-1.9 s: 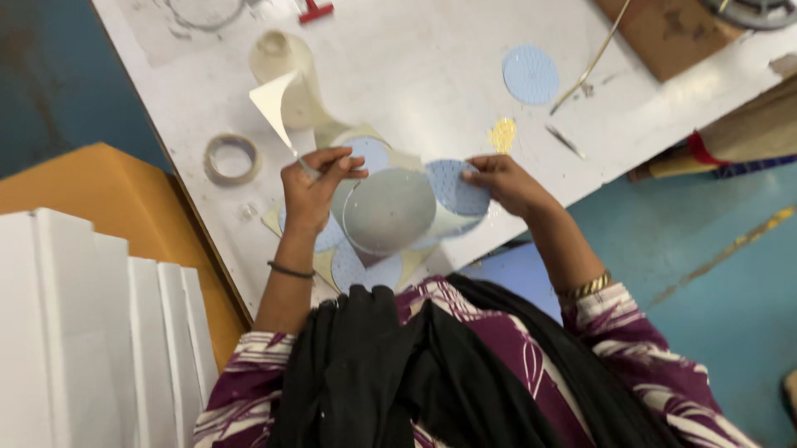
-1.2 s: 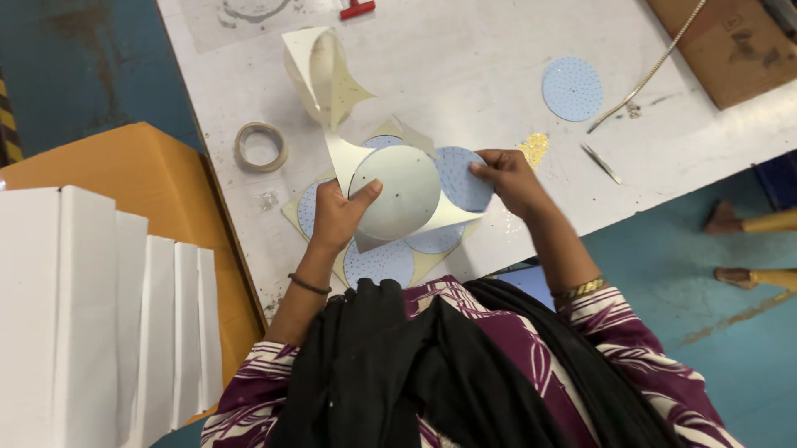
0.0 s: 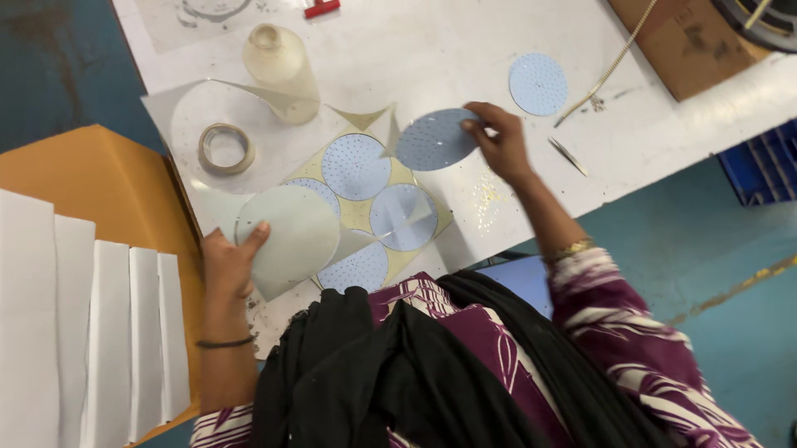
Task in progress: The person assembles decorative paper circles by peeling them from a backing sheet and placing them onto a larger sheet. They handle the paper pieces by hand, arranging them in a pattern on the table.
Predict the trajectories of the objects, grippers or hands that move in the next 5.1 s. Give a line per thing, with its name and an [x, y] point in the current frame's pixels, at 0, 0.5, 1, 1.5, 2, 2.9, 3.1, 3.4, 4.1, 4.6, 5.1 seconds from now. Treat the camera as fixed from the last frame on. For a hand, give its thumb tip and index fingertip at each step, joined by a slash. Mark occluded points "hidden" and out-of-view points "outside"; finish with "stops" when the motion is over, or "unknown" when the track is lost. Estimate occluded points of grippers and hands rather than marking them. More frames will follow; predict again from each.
blue perforated disc with silver back: [437, 139] [442, 161] [530, 93] [519, 86] stops
blue perforated disc with silver back: [288, 233] [291, 217] [266, 229] [320, 197] [335, 157] [383, 176] [380, 178] [399, 168] [386, 181] [413, 165] [400, 215]
cut-out backing sheet scrap: [280, 168] [275, 151] [270, 150] [348, 124] [328, 85] [304, 137] [301, 113] [312, 132] [312, 125] [300, 109] [298, 67]
white star-shaped offcut: [390, 134] [400, 148] stops
left hand: [267, 224]/[256, 213] [266, 212]/[252, 201] [245, 221]/[233, 208] [288, 194]/[288, 180] [309, 175]/[301, 160] [327, 171]/[339, 160] [316, 167]/[340, 165] [315, 159]/[324, 172] [318, 152]/[319, 175] [301, 120]/[310, 142] [237, 74]/[249, 94]
right hand: [465, 125]/[467, 111] [471, 170]/[471, 167] [559, 85]/[554, 99] [556, 63]/[561, 54] [409, 163]/[404, 161] [387, 187]/[378, 192] [448, 170]/[418, 173] [419, 176]/[418, 161] [424, 182]/[415, 172] [443, 187]/[433, 185] [489, 198]/[492, 186]

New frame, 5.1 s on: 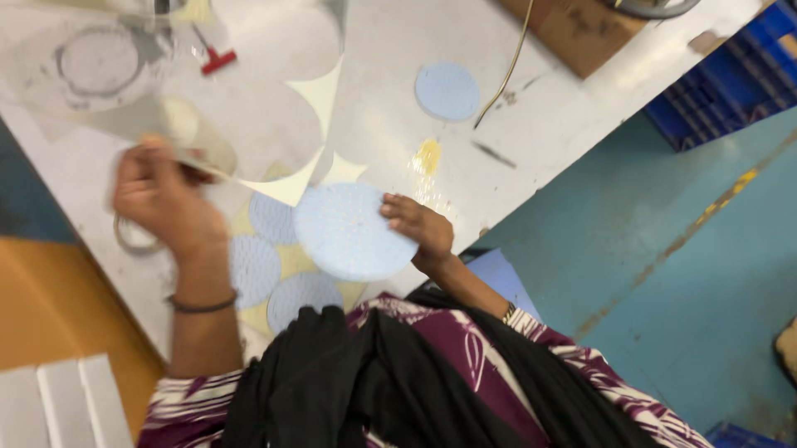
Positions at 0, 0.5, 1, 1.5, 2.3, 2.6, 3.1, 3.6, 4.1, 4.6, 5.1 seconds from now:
blue perforated disc with silver back: [356, 231] [476, 86] [461, 53] stops
cut-out backing sheet scrap: [212, 112] [266, 103] [248, 160] [269, 225] [294, 240] [299, 223] [289, 225] [304, 232] [302, 226] [301, 221] [313, 229]
left hand: [149, 131]/[166, 148] [184, 157]/[188, 154] [143, 232]/[147, 220] [80, 263]/[153, 246] [160, 237]/[188, 257] [196, 219]/[195, 208] [234, 308]/[238, 297] [261, 288]/[261, 298] [266, 276]/[218, 258] [313, 183]/[296, 178] [319, 162]/[320, 165]
right hand: [433, 196]/[433, 185] [484, 80]/[480, 76] [358, 90]/[334, 83] [348, 143]/[336, 148] [367, 150]/[357, 112] [360, 138]/[353, 110] [408, 207]/[389, 209] [378, 214]/[382, 210] [365, 212]/[377, 186] [361, 213]/[356, 215] [373, 230]/[353, 222]

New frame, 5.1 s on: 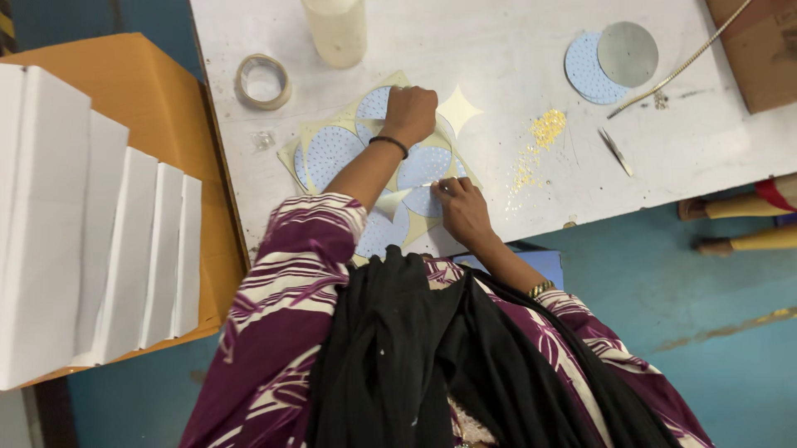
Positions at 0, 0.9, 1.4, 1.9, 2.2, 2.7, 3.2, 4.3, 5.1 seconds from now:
cut-out backing sheet scrap: [392, 174] [380, 192] [382, 188] [382, 199] [383, 200] [386, 199] [392, 199] [387, 201] [361, 206]
left hand: [428, 112]/[427, 115] [432, 214]/[427, 174] [350, 153]/[349, 149] [340, 246]/[333, 202] [340, 251]/[328, 211] [327, 218]/[319, 227] [348, 205]/[335, 219] [374, 208]/[379, 195] [366, 209]/[347, 195]
right hand: [449, 203]/[434, 187] [452, 203]/[439, 182] [449, 198]/[437, 184] [450, 197]/[438, 182] [451, 196]/[437, 180] [452, 201]/[439, 184] [375, 244]/[371, 202] [405, 196]/[410, 176] [369, 244]/[363, 210]

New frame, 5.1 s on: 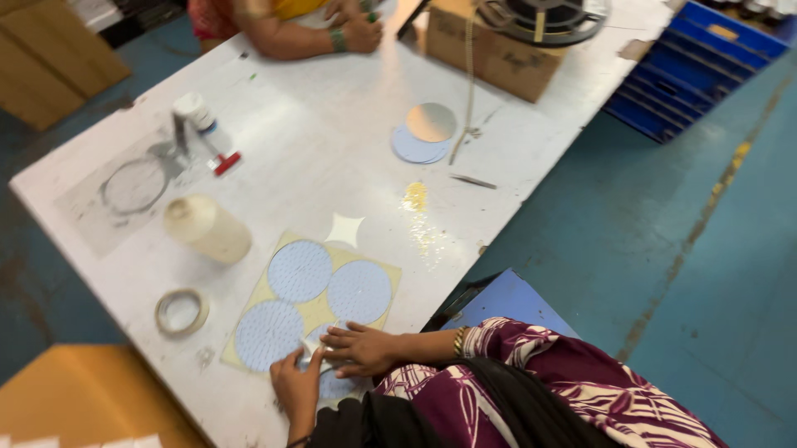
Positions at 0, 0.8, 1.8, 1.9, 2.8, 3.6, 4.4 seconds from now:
cut-out backing sheet scrap: [314, 351] [309, 346] [295, 340] [296, 337] [331, 329] [347, 324] [364, 268]
left hand: [320, 351]/[299, 349] [321, 338]/[305, 321] [293, 354]/[278, 340] [297, 351]/[284, 338] [326, 342]/[326, 340] [337, 340]/[333, 332] [319, 337]/[307, 324]
right hand: [336, 381]/[317, 354] [320, 364]/[299, 326] [309, 357]/[305, 349] [315, 356]/[315, 350] [339, 340]/[333, 333] [354, 330]/[352, 327] [371, 271]/[378, 251]

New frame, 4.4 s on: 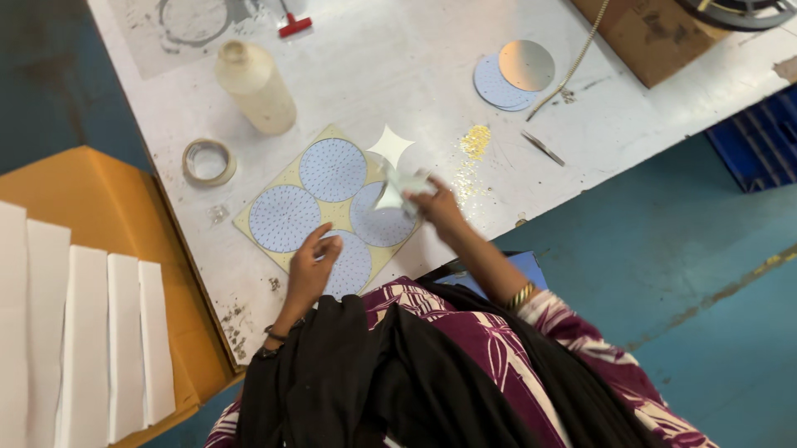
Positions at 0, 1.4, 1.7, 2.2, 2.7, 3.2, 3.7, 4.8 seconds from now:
cut-out backing sheet scrap: [401, 189] [394, 75] stops
yellowish sheet with four blue discs: [334, 215] [314, 226] [307, 225] [321, 227] [314, 218] [344, 222] [361, 235] [399, 290]
left hand: [340, 241]/[330, 224] [270, 266]/[253, 266] [288, 240]/[251, 238] [277, 236]/[250, 233] [228, 239]/[214, 233] [266, 238]/[264, 221] [277, 238]/[273, 214] [306, 254]/[308, 223]
right hand: [409, 195]/[421, 177] [372, 191]/[380, 169] [375, 188]/[378, 168] [363, 199]/[369, 179] [357, 204]/[365, 183] [435, 124]/[423, 94] [434, 107]/[433, 104] [508, 161]/[503, 159]

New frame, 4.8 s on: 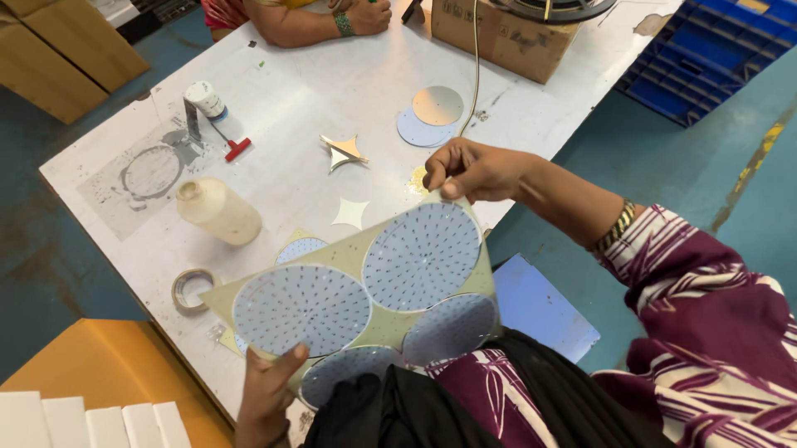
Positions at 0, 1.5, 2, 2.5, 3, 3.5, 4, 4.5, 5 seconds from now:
yellowish sheet with four blue discs: [386, 324] [391, 289] [393, 272] [379, 267] [391, 259] [400, 251] [411, 272] [402, 270] [398, 269]
left hand: [307, 334]/[302, 305] [329, 304]/[329, 291] [325, 294]/[318, 275] [311, 287]/[302, 265] [323, 283]/[312, 265] [294, 278]/[294, 246] [341, 300]/[367, 256] [354, 291]/[337, 244] [359, 282]/[356, 274]
right hand: [446, 187]/[441, 187] [421, 200]/[426, 196] [428, 175]/[432, 169] [461, 204]/[451, 192] [459, 207]/[459, 201] [467, 192]/[461, 195] [436, 240]/[440, 226] [422, 242]/[427, 231] [416, 245]/[423, 234]

